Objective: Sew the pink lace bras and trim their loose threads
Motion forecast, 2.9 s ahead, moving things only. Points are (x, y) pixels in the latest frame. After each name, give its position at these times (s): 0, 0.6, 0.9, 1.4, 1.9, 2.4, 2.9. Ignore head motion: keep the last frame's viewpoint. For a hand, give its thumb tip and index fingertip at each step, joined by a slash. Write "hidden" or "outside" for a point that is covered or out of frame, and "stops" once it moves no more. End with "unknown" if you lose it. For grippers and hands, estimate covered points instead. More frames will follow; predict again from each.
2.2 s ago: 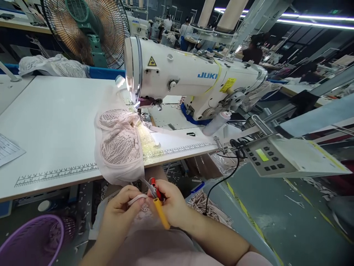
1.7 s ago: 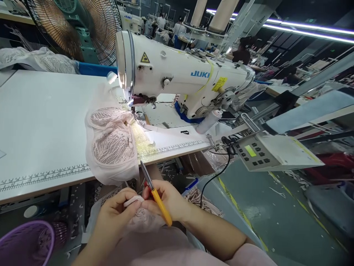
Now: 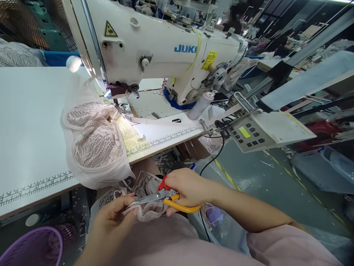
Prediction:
scissors with red and yellow handles: (164, 196) (165, 198) (165, 198) (165, 197) (165, 197) (159, 195) (151, 206)
pink lace bra: (144, 205) (144, 205) (145, 206) (144, 205) (145, 206) (141, 210) (128, 220)
left hand: (139, 207)/(139, 209) (141, 207)/(141, 209) (139, 207)/(140, 212) (138, 206)/(138, 215) (137, 207)/(138, 215) (135, 207)/(138, 209) (119, 210)/(117, 209)
right hand: (167, 207)/(177, 193) (169, 208)/(178, 198) (167, 211)/(179, 198) (171, 205)/(181, 197) (171, 207)/(180, 196) (153, 223)/(158, 196) (137, 219)/(149, 206)

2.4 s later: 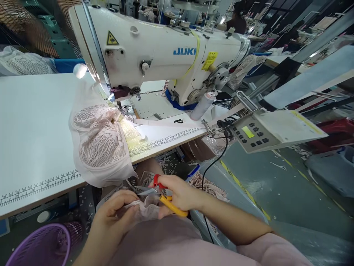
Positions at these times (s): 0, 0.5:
scissors with red and yellow handles: (160, 194) (153, 204)
pink lace bra: (143, 208) (130, 217)
left hand: (137, 205)/(139, 207) (122, 207)/(120, 206)
right hand: (154, 221)/(159, 195) (139, 216)/(150, 205)

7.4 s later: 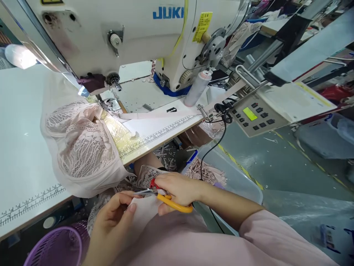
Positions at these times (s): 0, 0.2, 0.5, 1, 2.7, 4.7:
scissors with red and yellow handles: (156, 191) (155, 196) (156, 195) (159, 189) (213, 168) (141, 236)
pink lace bra: (138, 209) (138, 209) (137, 211) (136, 209) (120, 192) (120, 192)
pink lace bra: (84, 146) (84, 146) (84, 146) (84, 146) (84, 146) (113, 257)
left hand: (133, 203)/(134, 210) (130, 201)/(129, 206) stops
right hand: (155, 219)/(165, 192) (156, 222)/(165, 196) (156, 219)/(166, 196) (154, 209)/(170, 192) (190, 165)/(196, 165) (153, 246)/(148, 238)

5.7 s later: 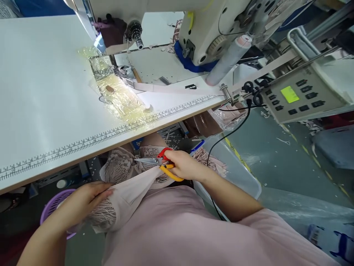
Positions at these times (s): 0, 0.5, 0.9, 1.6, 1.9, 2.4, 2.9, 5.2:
scissors with red and yellow handles: (160, 162) (150, 165) (147, 161) (139, 160) (137, 162) (174, 164) (160, 185) (198, 157)
pink lace bra: (122, 199) (146, 190) (156, 191) (149, 194) (150, 194) (149, 188) (146, 190) (132, 197)
left hand: (112, 192)/(117, 187) (146, 181)/(147, 175) (148, 181)/(145, 179) (145, 179)/(140, 179) (144, 179)/(142, 175) (141, 175)/(137, 178) (140, 176)/(137, 185) (117, 194)/(118, 197)
right hand: (169, 166)/(167, 166) (156, 178)/(164, 170) (156, 178)/(161, 166) (150, 173)/(156, 165) (148, 173)/(153, 166) (172, 184)/(173, 176) (160, 207)/(168, 196) (180, 165)/(184, 163)

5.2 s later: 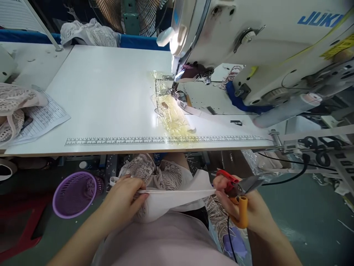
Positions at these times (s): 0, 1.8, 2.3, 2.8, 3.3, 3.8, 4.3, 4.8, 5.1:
scissors with red and yellow handles: (238, 192) (180, 208) (186, 211) (195, 208) (192, 215) (193, 209) (193, 138) (156, 165) (157, 167)
pink lace bra: (166, 200) (150, 203) (154, 200) (161, 200) (159, 200) (160, 195) (132, 103) (141, 137) (140, 137)
left hand: (145, 191)/(143, 195) (141, 215)/(141, 215) (130, 199)/(135, 186) (141, 193)/(145, 179) (140, 200)/(140, 207) (140, 203)/(142, 206) (56, 151)/(67, 150) (113, 175)/(120, 180) (123, 171)/(124, 181)
right hand: (214, 192)/(218, 192) (179, 216)/(180, 217) (184, 212)/(187, 213) (182, 211)/(186, 208) (186, 215)/(187, 215) (189, 207)/(190, 210) (197, 124)/(191, 132) (160, 155)/(162, 157) (162, 157)/(160, 158)

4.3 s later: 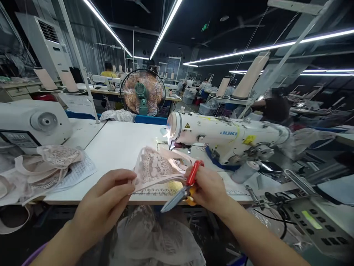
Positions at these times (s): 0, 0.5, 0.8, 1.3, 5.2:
scissors with red and yellow handles: (187, 190) (164, 216) (164, 217) (162, 213) hidden
pink lace bra: (158, 170) (152, 187) (151, 187) (150, 190) hidden
left hand: (125, 193)/(136, 191) (129, 222)/(131, 231) (137, 218)/(135, 232) (135, 222)/(133, 233) unknown
right hand: (188, 181)/(185, 186) (167, 204)/(168, 207) (168, 207)/(166, 209) (168, 204)/(167, 205) unknown

